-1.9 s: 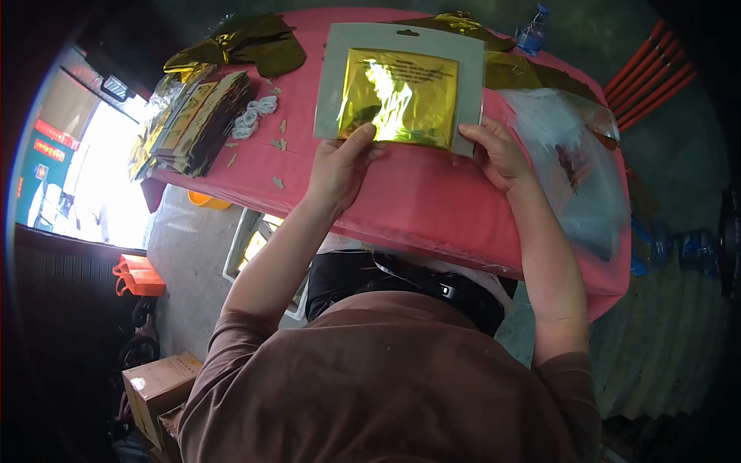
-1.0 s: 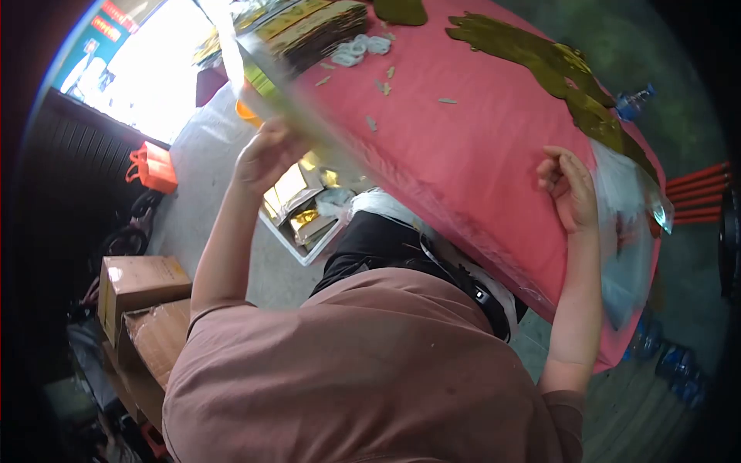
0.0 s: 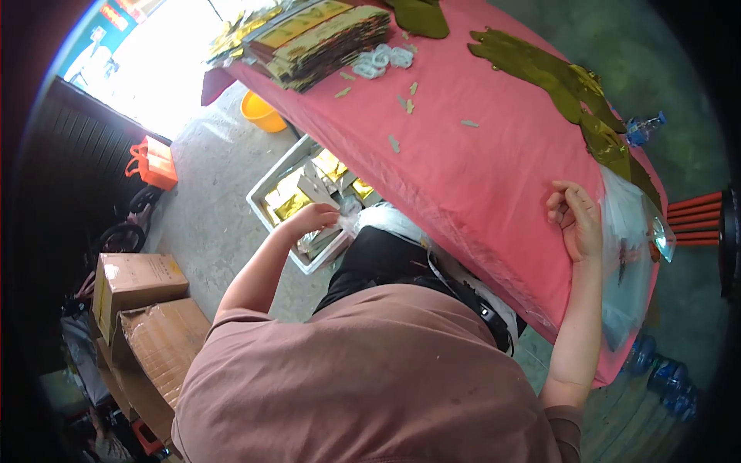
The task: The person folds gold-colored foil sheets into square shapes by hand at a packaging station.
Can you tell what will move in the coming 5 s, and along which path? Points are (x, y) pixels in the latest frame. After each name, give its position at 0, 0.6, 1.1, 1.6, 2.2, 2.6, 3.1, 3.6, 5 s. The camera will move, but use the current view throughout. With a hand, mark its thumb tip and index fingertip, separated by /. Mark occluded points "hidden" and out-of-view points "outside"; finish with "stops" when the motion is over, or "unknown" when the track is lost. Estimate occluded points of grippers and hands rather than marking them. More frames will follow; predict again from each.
gold foil letter A balloon: (417, 15) outside outside (456, 3) (467, 17) (472, 20) (481, 24) (489, 38) (538, 55)
pile of gold foil letter balloons: (415, 14) (415, 14) outside outside outside outside outside outside (482, 56)
left hand: (336, 216)/(339, 215) (424, 36)/(425, 33) (443, 29)/(432, 20) (481, 69)/(475, 48) (487, 55)/(481, 40) (484, 63)/(483, 50) (482, 60)/(497, 36) (469, 78)/(470, 70) (472, 54)/(454, 40)
right hand: (569, 189)/(554, 184) (568, 189)/(555, 185) (542, 175)/(533, 177) (508, 45)/(506, 35) (512, 47)/(513, 52) (498, 56)/(497, 48) (515, 54)/(511, 57) (536, 61)/(530, 64) (628, 59)/(616, 55)

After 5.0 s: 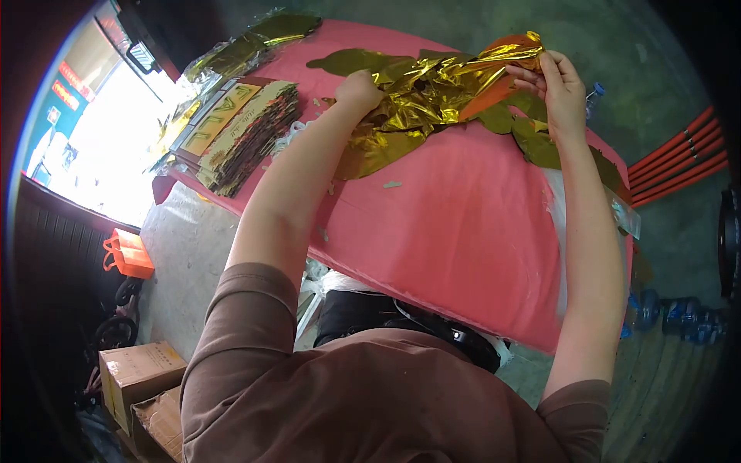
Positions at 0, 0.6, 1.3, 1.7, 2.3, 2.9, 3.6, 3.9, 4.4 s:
gold foil letter A balloon: (446, 87) (560, 31) (517, 134) (531, 176) (414, 199) (394, 217) (441, 231) (443, 226) (442, 218)
pile of gold foil letter balloons: (388, 110) (315, 40) (302, 56) stops
left hand: (387, 98)/(367, 88) (289, 34)/(280, 33) (391, 81)/(386, 58) (442, 135)/(435, 132) (361, 175)/(369, 165) (347, 203)/(350, 182) (433, 212)/(449, 179) (417, 193)/(430, 161) (436, 190)/(451, 157)
right hand: (543, 54)/(530, 54) (687, 120)/(675, 104) (588, 229)/(580, 218) (587, 272)/(578, 264) (497, 234)/(488, 217) (456, 192)/(453, 162) (475, 217)/(476, 182) unknown

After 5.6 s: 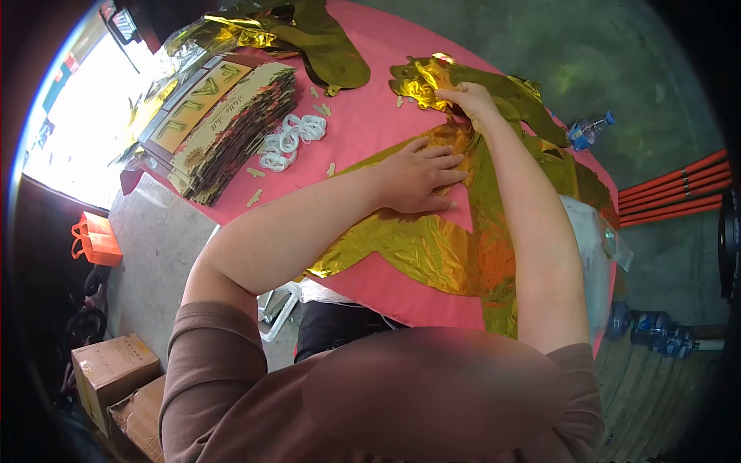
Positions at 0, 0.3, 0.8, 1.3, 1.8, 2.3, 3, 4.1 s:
gold foil letter F balloon: (457, 87) (464, 88) (604, 95) (585, 120) (483, 199) (460, 233) hidden (440, 230)
left hand: (450, 207)/(462, 174) (449, 205)/(462, 173) (449, 203)/(464, 173) (449, 203)/(463, 171) (438, 183)/(447, 158) (427, 196)/(438, 166) (410, 192)/(424, 160) (444, 158)/(422, 126)
right hand: (437, 93)/(451, 100) (462, 81)/(469, 89) unknown

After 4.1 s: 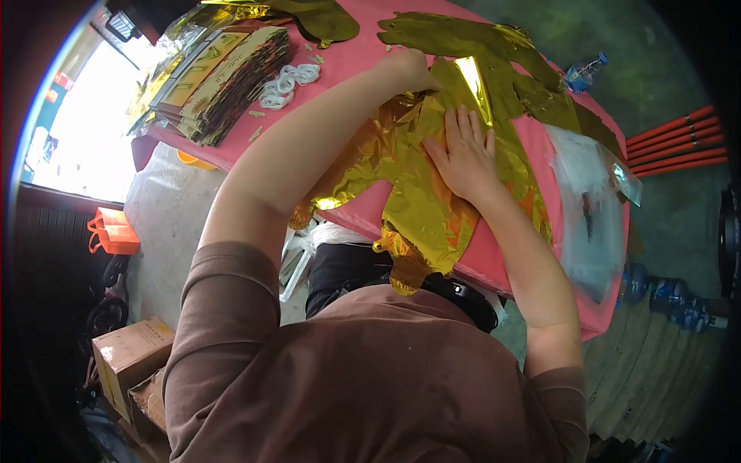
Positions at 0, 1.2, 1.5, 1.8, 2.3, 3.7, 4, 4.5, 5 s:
gold foil letter F balloon: (440, 162) (446, 143) (446, 143) (445, 142) (436, 152) (443, 152) stops
gold foil letter L balloon: (562, 113) (562, 113) (562, 113) (562, 113) (562, 113) (562, 113) (562, 113) (592, 118) (584, 114)
left hand: (435, 92)/(412, 68) (437, 68)/(425, 62) (435, 73)/(421, 64) (419, 67)/(416, 52) unknown
right hand: (427, 142)/(455, 110) (431, 145)/(461, 107) (433, 143)/(457, 110) (434, 142)/(457, 110) (427, 141)/(453, 108) (532, 117)/(539, 114) (548, 102)/(552, 104) (536, 116)/(541, 115) (529, 109)/(531, 110)

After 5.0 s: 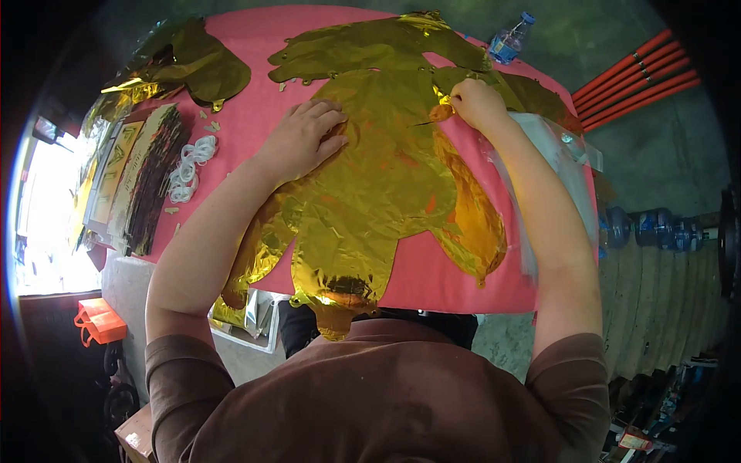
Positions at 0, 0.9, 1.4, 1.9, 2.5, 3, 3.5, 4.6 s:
gold foil letter L balloon: (516, 93) (513, 92) (513, 91) (513, 90) (519, 91) (585, 101) (669, 134) (379, 161)
right hand: (452, 103)/(456, 101) (463, 90)/(452, 68) (450, 95)/(457, 95) (456, 83)/(466, 89) (474, 84)/(479, 78) (665, 116)/(661, 115) unknown

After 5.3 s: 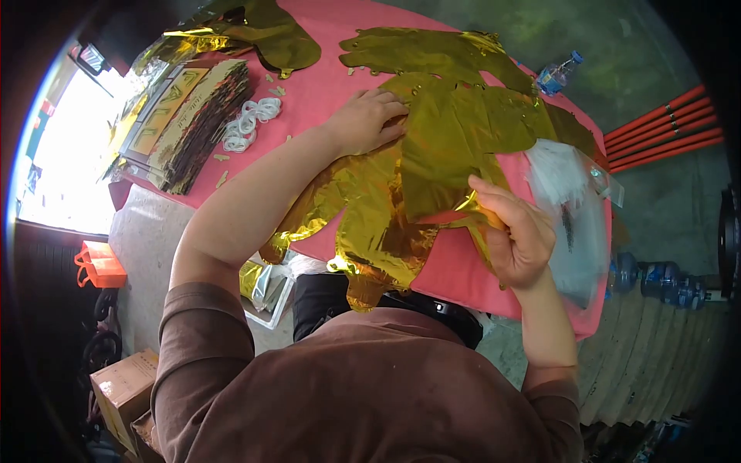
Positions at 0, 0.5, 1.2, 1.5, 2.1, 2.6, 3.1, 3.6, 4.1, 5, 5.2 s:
gold foil letter L balloon: (454, 145) (450, 139) (438, 149) (432, 148) (421, 156) (407, 181) (401, 184) stops
left hand: (400, 128)/(402, 110) (397, 124)/(403, 109) (394, 123)/(403, 111) (393, 125)/(400, 112) (391, 125)/(397, 116) (386, 124)/(395, 113) (386, 125)/(396, 111) (388, 118)/(394, 104) (377, 103)/(381, 93) (383, 114)/(385, 99) (383, 115)/(385, 99)
right hand: (494, 217)/(486, 199) (489, 196)/(488, 176) (484, 229)/(483, 205) (465, 205)/(463, 188) (444, 227)/(439, 210) (437, 203)/(433, 172) (390, 161)/(411, 119) unknown

